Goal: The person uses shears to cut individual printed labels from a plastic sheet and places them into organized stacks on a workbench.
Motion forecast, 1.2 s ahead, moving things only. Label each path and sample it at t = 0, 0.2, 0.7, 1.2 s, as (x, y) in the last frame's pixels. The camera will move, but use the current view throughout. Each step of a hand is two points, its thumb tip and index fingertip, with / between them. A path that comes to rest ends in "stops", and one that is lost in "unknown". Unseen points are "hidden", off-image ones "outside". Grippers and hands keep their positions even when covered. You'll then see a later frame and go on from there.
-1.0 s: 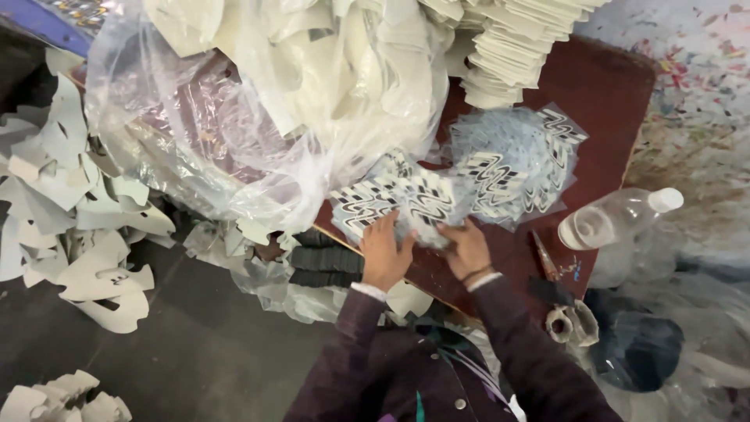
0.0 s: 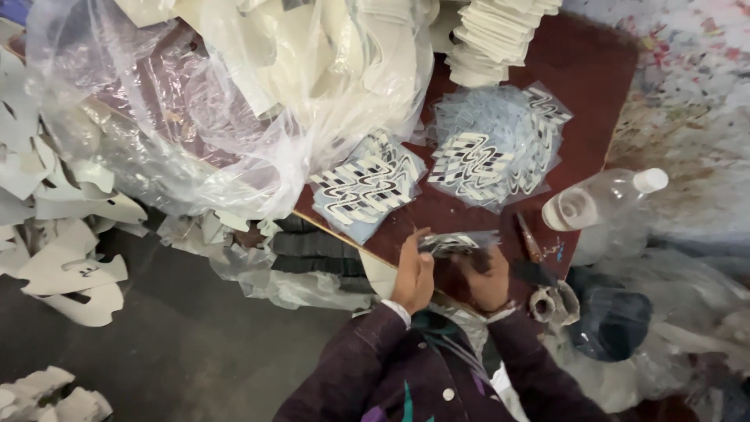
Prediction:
stack of printed plastic labels: (457, 244) (458, 244) (467, 279) (471, 294)
printed plastic label: hidden hidden (360, 200) (440, 228)
left hand: (427, 252)/(427, 228) (441, 263)/(427, 228) (403, 222)/(374, 191) (427, 267)/(436, 250)
right hand: (457, 258)/(463, 240) (456, 255)/(462, 240) (476, 284)/(478, 280) (486, 303)/(489, 303)

